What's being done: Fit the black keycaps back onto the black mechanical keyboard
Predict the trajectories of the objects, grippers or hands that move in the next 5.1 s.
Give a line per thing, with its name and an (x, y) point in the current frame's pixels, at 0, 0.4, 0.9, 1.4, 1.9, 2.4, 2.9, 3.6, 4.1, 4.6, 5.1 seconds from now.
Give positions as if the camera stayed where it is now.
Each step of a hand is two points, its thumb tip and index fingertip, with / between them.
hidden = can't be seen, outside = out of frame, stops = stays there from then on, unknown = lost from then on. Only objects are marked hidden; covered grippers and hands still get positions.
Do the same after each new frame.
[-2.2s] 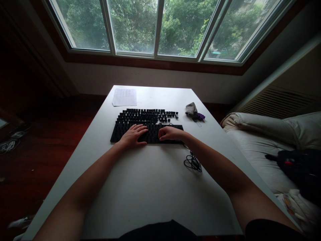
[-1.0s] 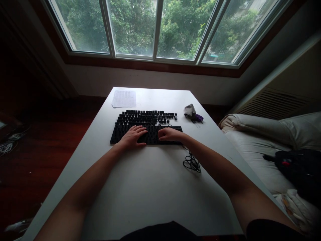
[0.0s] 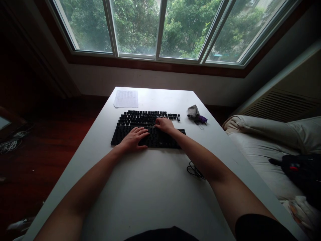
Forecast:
small black keycap: (156, 125) (156, 125) (157, 128) (158, 142) stops
right hand: (155, 126)/(157, 124) (156, 125)/(158, 125) (157, 130)/(158, 129) (158, 144)/(158, 144) (158, 144)/(158, 144) (158, 144)/(158, 144) (159, 145)/(159, 144) (160, 145)/(159, 146) (160, 143)/(159, 144) (157, 125)/(157, 125) (152, 125)/(152, 124)

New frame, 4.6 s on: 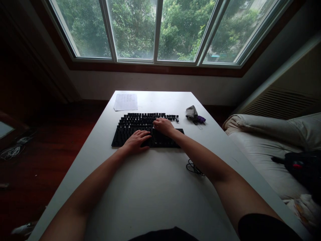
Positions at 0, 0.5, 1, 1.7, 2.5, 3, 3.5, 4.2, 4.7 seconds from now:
small black keycap: (151, 126) (150, 124) (150, 124) (151, 143) (150, 144) (151, 145) hidden hidden hidden
left hand: (148, 147)/(153, 137) (147, 147)/(151, 136) (147, 147)/(151, 136) (147, 147)/(150, 136) (147, 147)/(150, 136) (147, 148)/(150, 136) (148, 147)/(151, 136) (150, 126)/(151, 124) (152, 125)/(153, 125)
right hand: (155, 127)/(155, 126) (151, 126)/(151, 125) (152, 125)/(152, 125) (153, 144)/(152, 143) (151, 144)/(151, 143) (152, 145)/(151, 143) (154, 153)/(151, 144) (158, 153)/(155, 144) (160, 153)/(156, 144)

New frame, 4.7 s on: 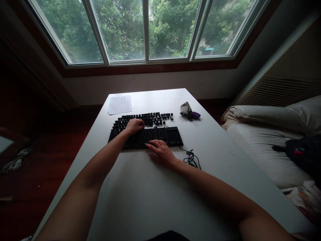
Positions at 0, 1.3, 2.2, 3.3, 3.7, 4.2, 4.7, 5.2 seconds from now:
small black keycap: (143, 126) (142, 144) stops
left hand: (143, 126)/(144, 126) (141, 145)/(142, 144) (141, 144)/(143, 144) (141, 145)/(142, 142) (141, 146)/(142, 144) stops

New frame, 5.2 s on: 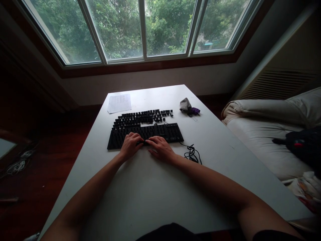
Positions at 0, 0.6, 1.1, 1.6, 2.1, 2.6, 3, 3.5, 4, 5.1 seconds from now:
black spacebar keycap: (130, 126) (131, 125) (132, 125) (133, 123) (135, 140) (135, 142) stops
left hand: (142, 144)/(143, 142) (133, 127)/(134, 126) (132, 127)/(132, 126) (132, 126)/(133, 124) (133, 142)/(135, 140) (131, 144)/(133, 142) (131, 145)/(133, 143) stops

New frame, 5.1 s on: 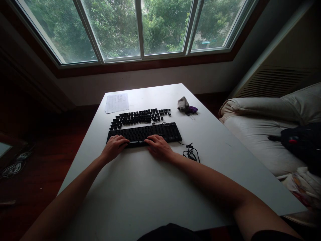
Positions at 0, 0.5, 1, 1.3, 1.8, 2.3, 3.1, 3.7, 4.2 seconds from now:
black spacebar keycap: (131, 143) (131, 143) (130, 145) (130, 146) (125, 145) stops
small black keycap: hidden hidden (114, 129) (114, 129) (114, 129) (117, 126) (115, 128) (114, 146) (115, 146)
left hand: (127, 144)/(130, 142) (126, 145)/(129, 144) (127, 146)/(128, 144) (126, 146)/(128, 144) (117, 135)/(119, 135) (119, 127)/(119, 126) (116, 130)/(117, 128) (114, 148)/(116, 146) (114, 148)/(116, 146)
right hand: (149, 148)/(145, 141) (147, 150)/(142, 143) (138, 150)/(133, 144) (136, 150)/(131, 144) (136, 152)/(130, 145) (134, 153)/(130, 144) (136, 154)/(131, 145) (136, 156)/(131, 146) unknown

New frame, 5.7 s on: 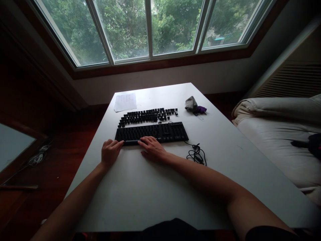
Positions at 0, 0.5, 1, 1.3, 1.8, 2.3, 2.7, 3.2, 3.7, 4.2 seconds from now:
small black keycap: (123, 125) (123, 125) (123, 124) (124, 124) (124, 123) (121, 130) (119, 140) stops
left hand: (121, 145)/(124, 142) (120, 125)/(120, 125) (124, 126)/(124, 125) (125, 126)/(125, 125) (125, 124)/(126, 124) (120, 133)/(122, 131) (118, 143)/(120, 140) stops

